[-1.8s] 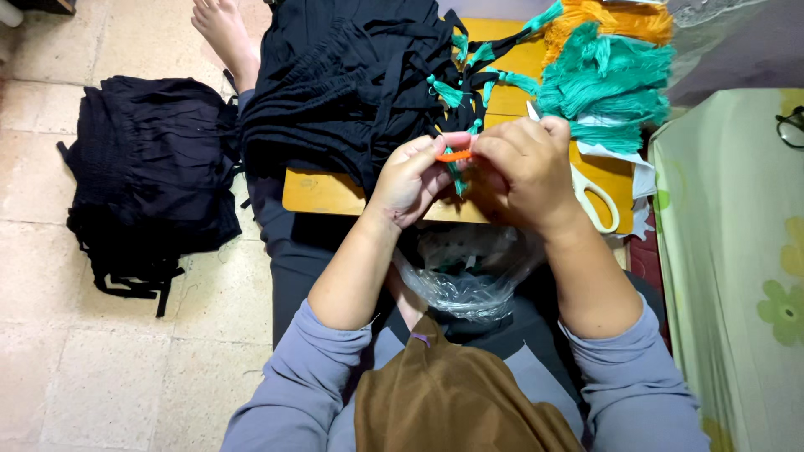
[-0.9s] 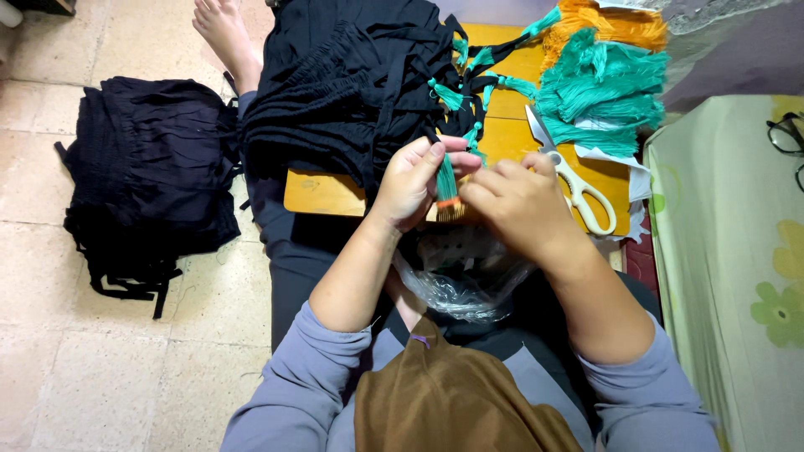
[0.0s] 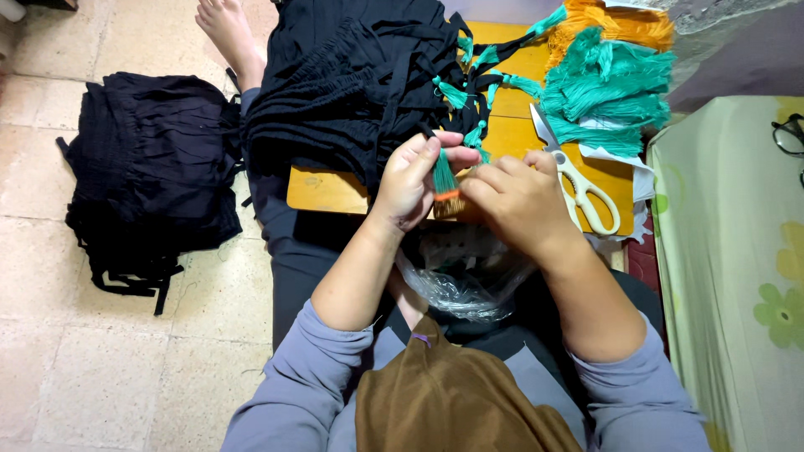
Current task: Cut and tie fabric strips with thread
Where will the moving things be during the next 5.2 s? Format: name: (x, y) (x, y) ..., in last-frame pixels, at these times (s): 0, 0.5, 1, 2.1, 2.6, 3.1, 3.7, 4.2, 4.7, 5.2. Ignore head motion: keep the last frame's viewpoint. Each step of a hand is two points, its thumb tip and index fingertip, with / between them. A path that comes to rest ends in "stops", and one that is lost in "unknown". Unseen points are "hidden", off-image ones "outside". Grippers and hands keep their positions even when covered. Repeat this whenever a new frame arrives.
orange comb: (455, 193) (451, 171) (473, 199) hidden (530, 132) stops
teal tassel on black drawstring: (443, 172) (436, 180) (436, 173) (469, 171) (476, 157) (475, 169) (444, 147) (436, 164) (457, 161) (492, 182)
left hand: (437, 140)/(460, 138) (433, 138)/(459, 147) (430, 139)/(453, 148) (467, 154)/(484, 178) (471, 166)/(474, 186) (473, 167)/(479, 184) (441, 148)/(450, 156) (436, 148)/(441, 161) (452, 161)/(456, 172) (485, 184)/(483, 192)
right hand: (468, 183)/(464, 187) (467, 171)/(457, 170) (490, 193)/(488, 193) (492, 123)/(479, 131) (508, 159)/(485, 126) (479, 173)/(488, 169) (525, 167)/(529, 149) (543, 165)/(542, 157) (517, 169)/(516, 165) (494, 151)/(508, 164)

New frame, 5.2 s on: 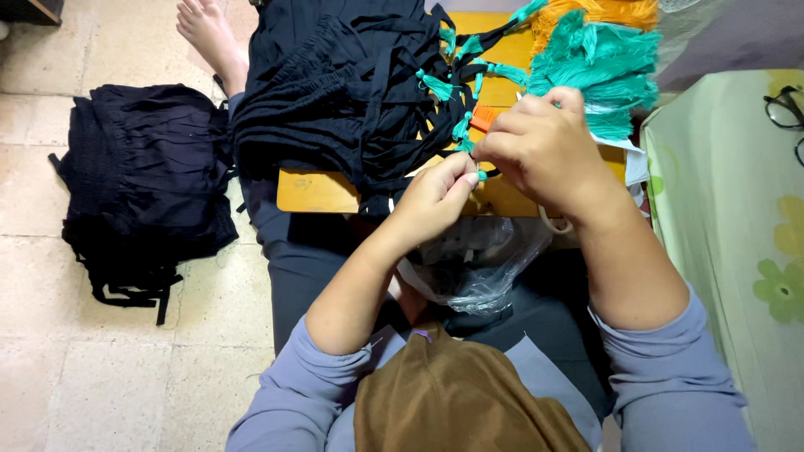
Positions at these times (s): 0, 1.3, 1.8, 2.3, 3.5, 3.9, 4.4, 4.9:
teal tassel on black drawstring: (480, 175) (446, 154) (473, 171) (447, 153) (473, 166) (449, 153) (460, 154) (460, 149)
left hand: (473, 177)/(472, 185) (446, 145)/(452, 155) (466, 172)/(466, 176) (442, 144)/(449, 153) (462, 183)/(471, 166) (442, 148)/(446, 157) (454, 157)/(461, 163) (467, 161)/(443, 165)
right hand: (479, 144)/(494, 156) (455, 170)/(464, 157) (471, 158)/(472, 155) (500, 118)/(494, 106) (465, 182)/(462, 182) (450, 175)/(461, 156) (468, 151)/(471, 157) (472, 145)/(475, 147)

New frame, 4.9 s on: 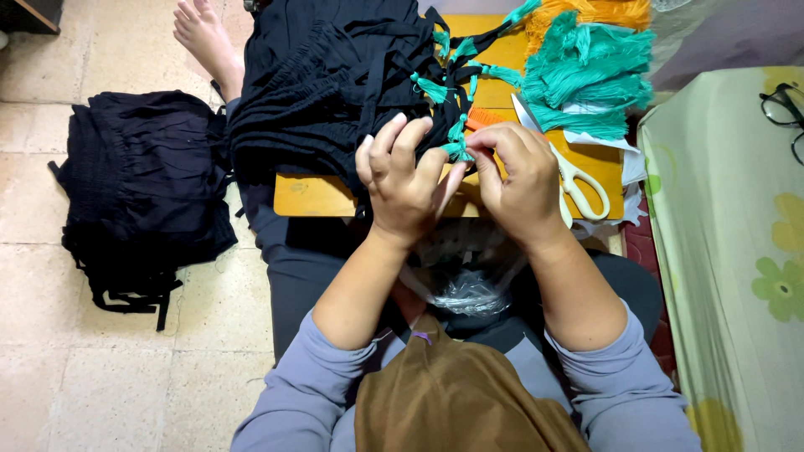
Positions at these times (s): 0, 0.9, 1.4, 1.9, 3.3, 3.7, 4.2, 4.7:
teal tassel on black drawstring: (456, 149) (454, 153) (453, 164) (453, 175) (448, 175) (455, 155) (461, 154) (462, 173)
left hand: (463, 161)/(439, 165) (444, 148)/(448, 151) (461, 158)/(464, 154) (463, 167)/(466, 166) (457, 163)/(460, 166) (447, 159)/(441, 172) (446, 153)/(453, 158) (462, 172)/(461, 165)
right hand: (467, 144)/(470, 147) (461, 152)/(462, 157) (470, 158)/(475, 154) (471, 167)/(471, 166) (464, 168)/(467, 169) (480, 155)/(482, 164) (483, 157)/(487, 167) (475, 167)/(474, 172)

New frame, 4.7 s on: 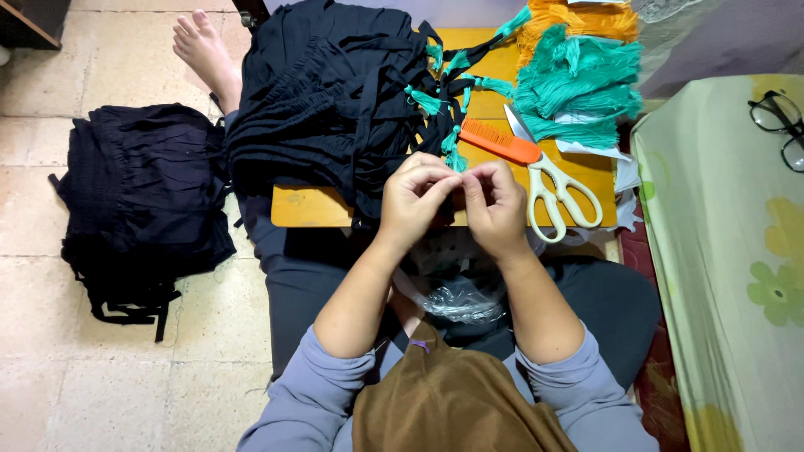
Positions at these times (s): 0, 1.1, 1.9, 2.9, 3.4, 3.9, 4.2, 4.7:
teal tassel on black drawstring: (457, 181) (454, 187) (454, 185) (460, 175) (458, 175) (461, 165) (458, 159) (476, 158)
left hand: (458, 179)/(457, 173) (453, 178)/(450, 185) (454, 179)/(458, 186) (435, 167)/(440, 176) (471, 203)/(444, 167) (458, 184)/(458, 182) stops
right hand: (470, 175)/(470, 179) (458, 182)/(466, 186) (462, 175)/(467, 172) (478, 170)/(476, 177) (476, 170)/(477, 178) (477, 178)/(477, 178) (473, 178)/(469, 176) (474, 149)/(475, 150)

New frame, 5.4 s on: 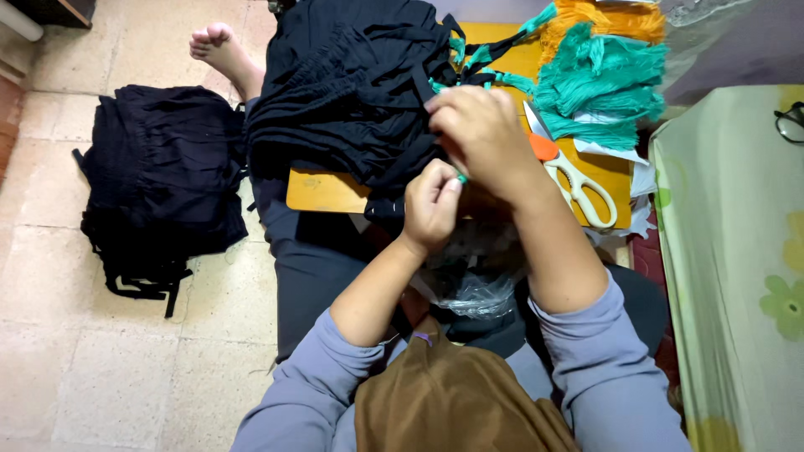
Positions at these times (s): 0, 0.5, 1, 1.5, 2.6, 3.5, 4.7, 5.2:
teal tassel on black drawstring: (461, 180) (451, 125) (427, 132) (459, 143) (482, 153) (462, 160) (489, 143) (481, 172)
teal tassel on black drawstring: (437, 88) (435, 100) (413, 101) (456, 121) (465, 150) (460, 158) (474, 151) (467, 159)
left hand: (455, 180)/(455, 189) (430, 122)/(429, 128) (418, 129)/(420, 138) (445, 134)/(453, 144) (450, 153)/(463, 171) (460, 169)/(462, 183) (469, 162)/(479, 179) (467, 191)/(464, 172)
right hand: (442, 135)/(435, 128) (462, 127)/(467, 122) (503, 114)/(478, 107) (454, 155)/(459, 147) (480, 156)/(485, 144) (471, 153)/(471, 146) (488, 151)/(511, 131) (469, 182)/(477, 163)

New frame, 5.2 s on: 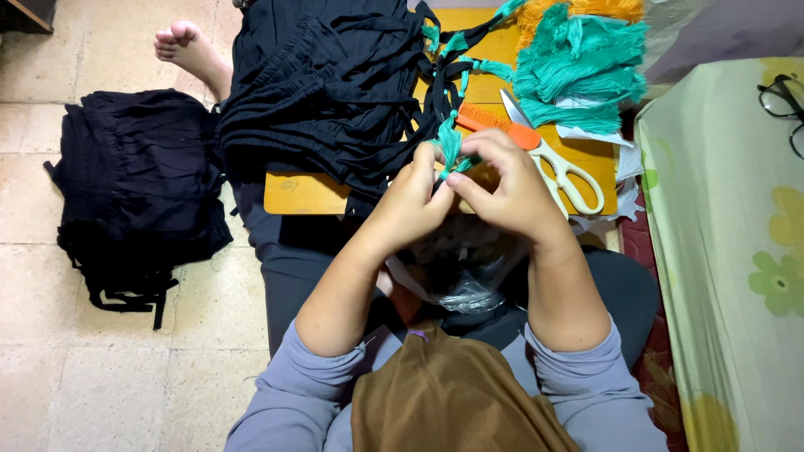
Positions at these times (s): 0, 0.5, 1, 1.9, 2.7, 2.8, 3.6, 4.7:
teal tassel on black drawstring: (462, 166) (460, 184) (463, 161) (460, 180) (457, 176) (458, 183) (456, 179) (465, 174)
teal tassel on black drawstring: (448, 152) (448, 164) (437, 155) (447, 177) (451, 167) (450, 179) (451, 176) (460, 172)
left hand: (450, 185)/(445, 166) (451, 198)/(440, 176) (450, 185)/(456, 181) (453, 161)/(475, 189) (463, 190)/(471, 189) (466, 193)/(467, 190) (452, 195)/(468, 175) (466, 189)/(479, 191)
right hand: (450, 176)/(458, 156) (464, 159)/(466, 165) (458, 168)/(456, 154) (450, 175)/(448, 164) (465, 156)/(458, 122) (452, 165)/(452, 156) (488, 159)/(473, 149) (506, 154)/(504, 129)

